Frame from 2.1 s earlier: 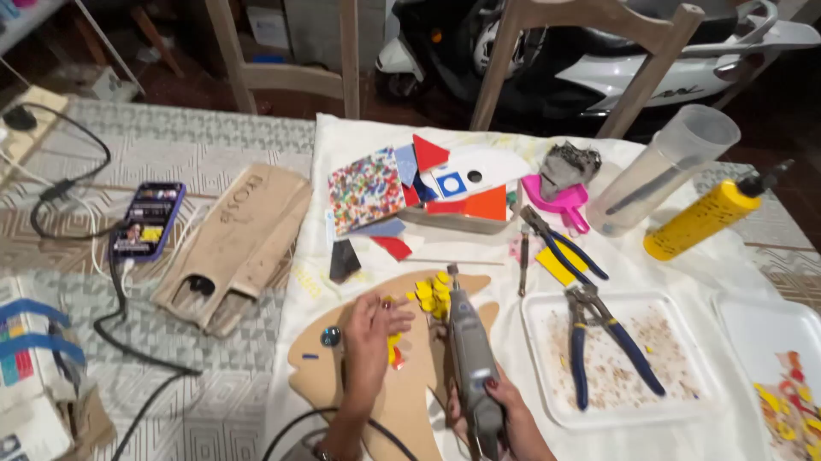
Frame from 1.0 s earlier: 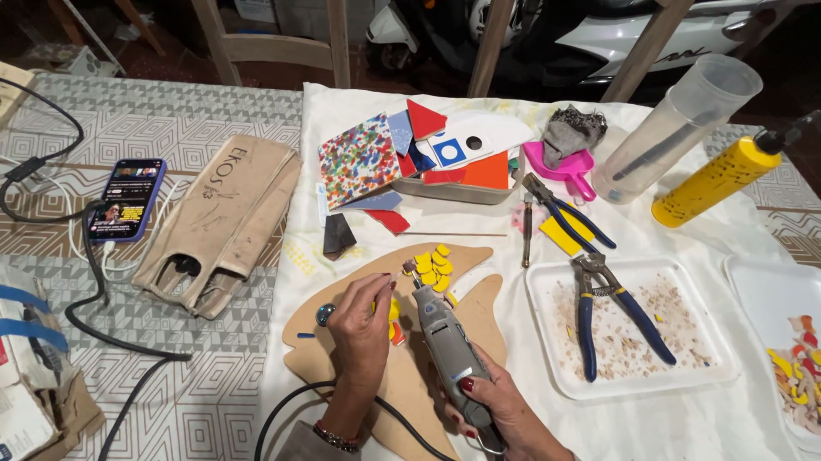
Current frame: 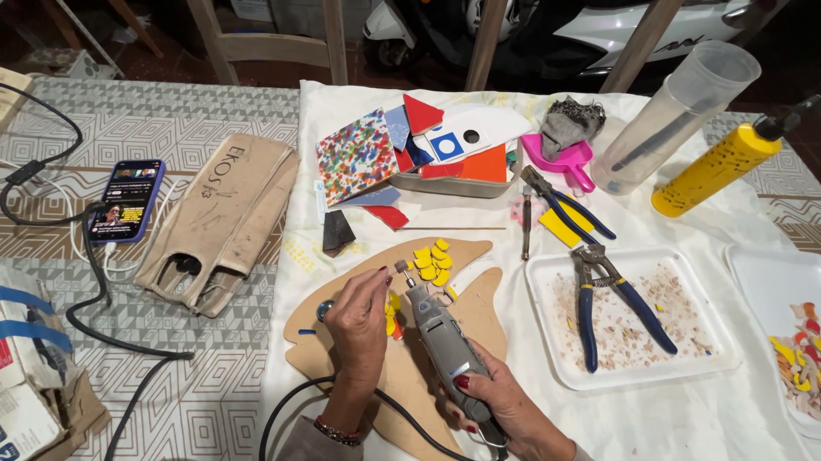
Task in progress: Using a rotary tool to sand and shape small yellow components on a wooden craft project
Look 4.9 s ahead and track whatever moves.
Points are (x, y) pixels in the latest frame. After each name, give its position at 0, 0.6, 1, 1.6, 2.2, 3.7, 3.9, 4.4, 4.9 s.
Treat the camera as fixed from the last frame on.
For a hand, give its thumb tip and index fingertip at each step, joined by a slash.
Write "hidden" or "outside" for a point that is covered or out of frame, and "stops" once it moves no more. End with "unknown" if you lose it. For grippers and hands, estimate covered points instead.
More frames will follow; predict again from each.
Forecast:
right hand: (455, 379)/(439, 357) (454, 380)/(438, 345) (455, 380)/(437, 351) (454, 379)/(437, 344) (454, 377)/(437, 343) (454, 376)/(437, 347) (456, 372)/(441, 337) (456, 377)/(441, 356) (458, 374)/(443, 354)

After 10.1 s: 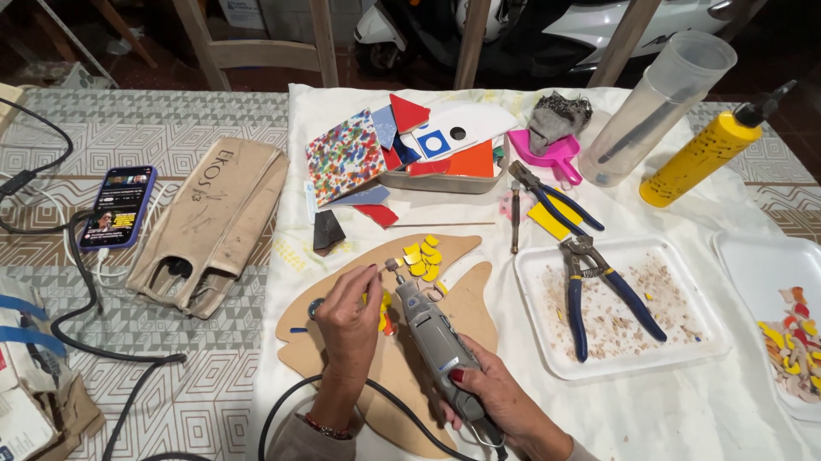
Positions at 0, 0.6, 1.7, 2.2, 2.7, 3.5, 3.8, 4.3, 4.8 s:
right hand: (447, 372)/(431, 353) (450, 369)/(433, 346) (449, 368)/(433, 346) (451, 367)/(434, 342) (452, 367)/(437, 342) (452, 373)/(433, 343) (451, 369)/(436, 339) (453, 370)/(437, 335) (449, 374)/(432, 344)

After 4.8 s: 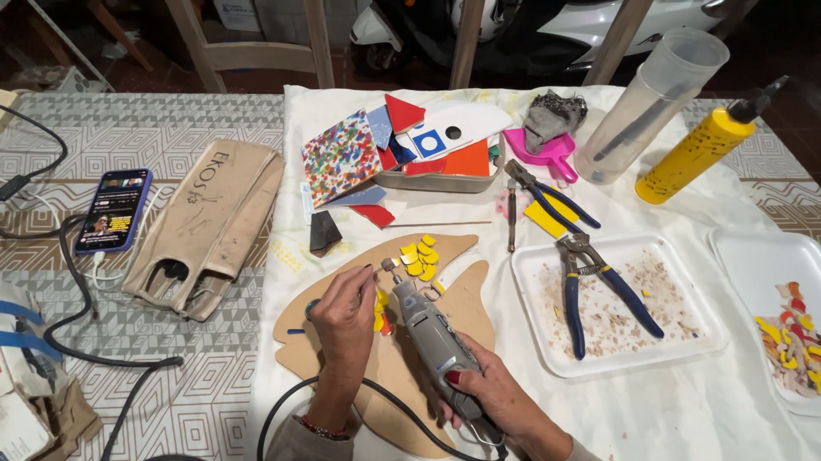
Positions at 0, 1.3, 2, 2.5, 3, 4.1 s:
gray corded rotary tool: (437, 346) (436, 345) (456, 338) (438, 349) stops
right hand: (447, 374)/(430, 345) (451, 373)/(431, 341) (460, 361)/(450, 325) (448, 378)/(434, 341) (442, 382)/(425, 340) (439, 383)/(432, 332)

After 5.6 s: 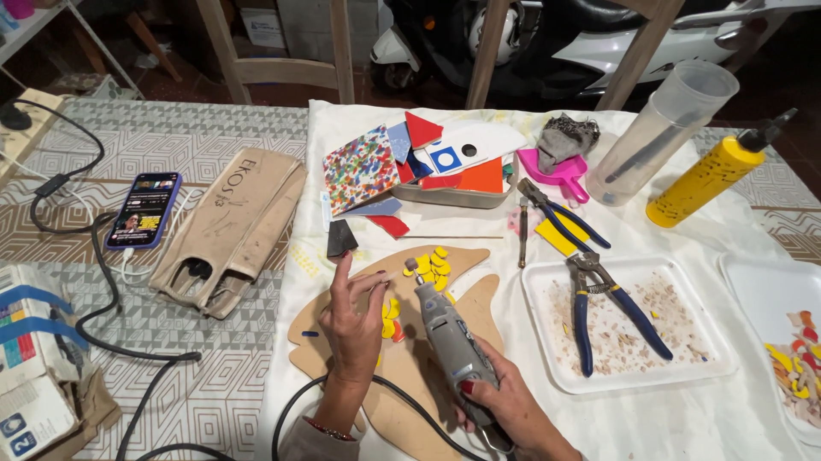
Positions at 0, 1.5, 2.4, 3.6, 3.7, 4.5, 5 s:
left hand: (384, 282)/(351, 255) (387, 285)/(353, 255) (382, 280)/(353, 258) (383, 280)/(355, 258) (384, 279)/(354, 257) (393, 288)/(367, 263) (390, 285)/(362, 271)

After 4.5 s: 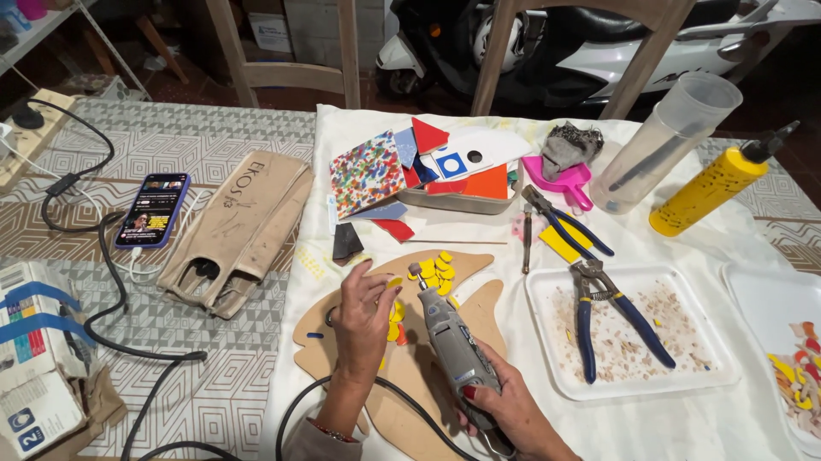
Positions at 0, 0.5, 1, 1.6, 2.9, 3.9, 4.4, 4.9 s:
gray corded rotary tool: (457, 355) (453, 357) (446, 362) (450, 359) (468, 340) (461, 348) (455, 352) (454, 354)
left hand: (397, 289)/(372, 264) (395, 287)/(368, 272) (393, 284)/(370, 270) (395, 286)/(369, 269) (390, 281)/(387, 274) (389, 281)/(380, 272) (386, 281)/(371, 264) (386, 282)/(369, 263)
right hand: (463, 389)/(458, 340) (458, 392)/(455, 338) (454, 398)/(444, 343) (457, 395)/(450, 341) (473, 366)/(462, 342) (469, 377)/(457, 349) (463, 385)/(451, 348) (466, 388)/(453, 348)

